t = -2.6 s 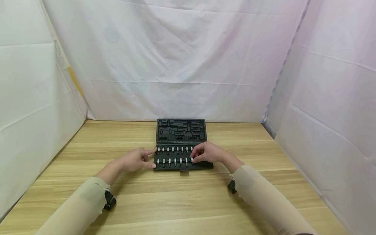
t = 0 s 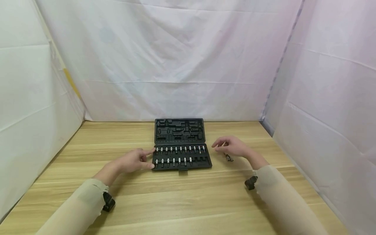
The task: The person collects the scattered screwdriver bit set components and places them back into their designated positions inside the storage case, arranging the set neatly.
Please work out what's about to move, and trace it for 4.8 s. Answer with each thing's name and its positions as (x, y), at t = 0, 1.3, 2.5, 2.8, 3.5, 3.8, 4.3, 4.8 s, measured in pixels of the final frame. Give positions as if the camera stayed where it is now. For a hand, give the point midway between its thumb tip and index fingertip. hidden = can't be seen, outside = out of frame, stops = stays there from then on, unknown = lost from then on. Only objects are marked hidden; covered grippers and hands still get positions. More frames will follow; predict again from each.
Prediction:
silver socket screwdriver bit: (231, 159) (233, 158) (225, 147) (215, 150) (200, 150) (197, 154) (196, 158) (196, 161)
right hand: (215, 149) (237, 161) (225, 149) (216, 150) (201, 150) (197, 154) (196, 159) (194, 157)

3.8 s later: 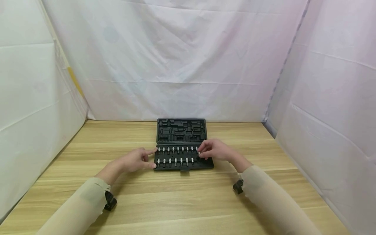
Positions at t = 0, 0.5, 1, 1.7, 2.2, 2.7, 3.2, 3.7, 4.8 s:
silver socket screwdriver bit: (199, 154) (198, 159) stops
silver socket screwdriver bit: (230, 159) (230, 159) (230, 159) (230, 159) (230, 159) (230, 159) (230, 159) (230, 162) (218, 149)
right hand: (200, 155) (198, 159) (196, 157) (196, 158) (197, 156) (217, 149) (231, 160) (231, 164) (219, 149)

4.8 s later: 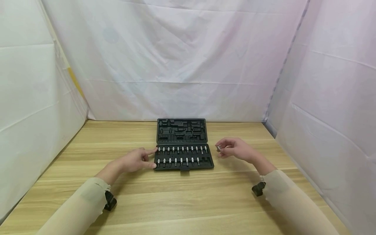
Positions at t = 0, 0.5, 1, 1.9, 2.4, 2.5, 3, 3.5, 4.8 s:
silver socket screwdriver bit: (218, 149) (208, 153) (204, 157) (204, 161) stops
right hand: (219, 149) (209, 153) (203, 158) (201, 157) (201, 158) (201, 158) (201, 157) (201, 158) (228, 147)

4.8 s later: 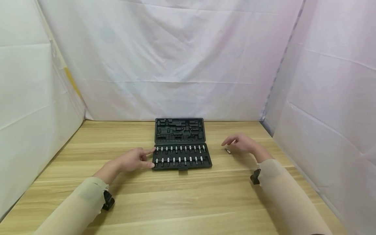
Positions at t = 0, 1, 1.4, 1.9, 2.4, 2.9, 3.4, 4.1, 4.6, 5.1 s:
silver socket screwdriver bit: (227, 151) (222, 151) (212, 152) (207, 156) stops
right hand: (226, 146) (223, 152) (213, 151) (207, 156) (205, 156) (204, 156) (204, 157) (205, 156) (209, 137) (208, 123)

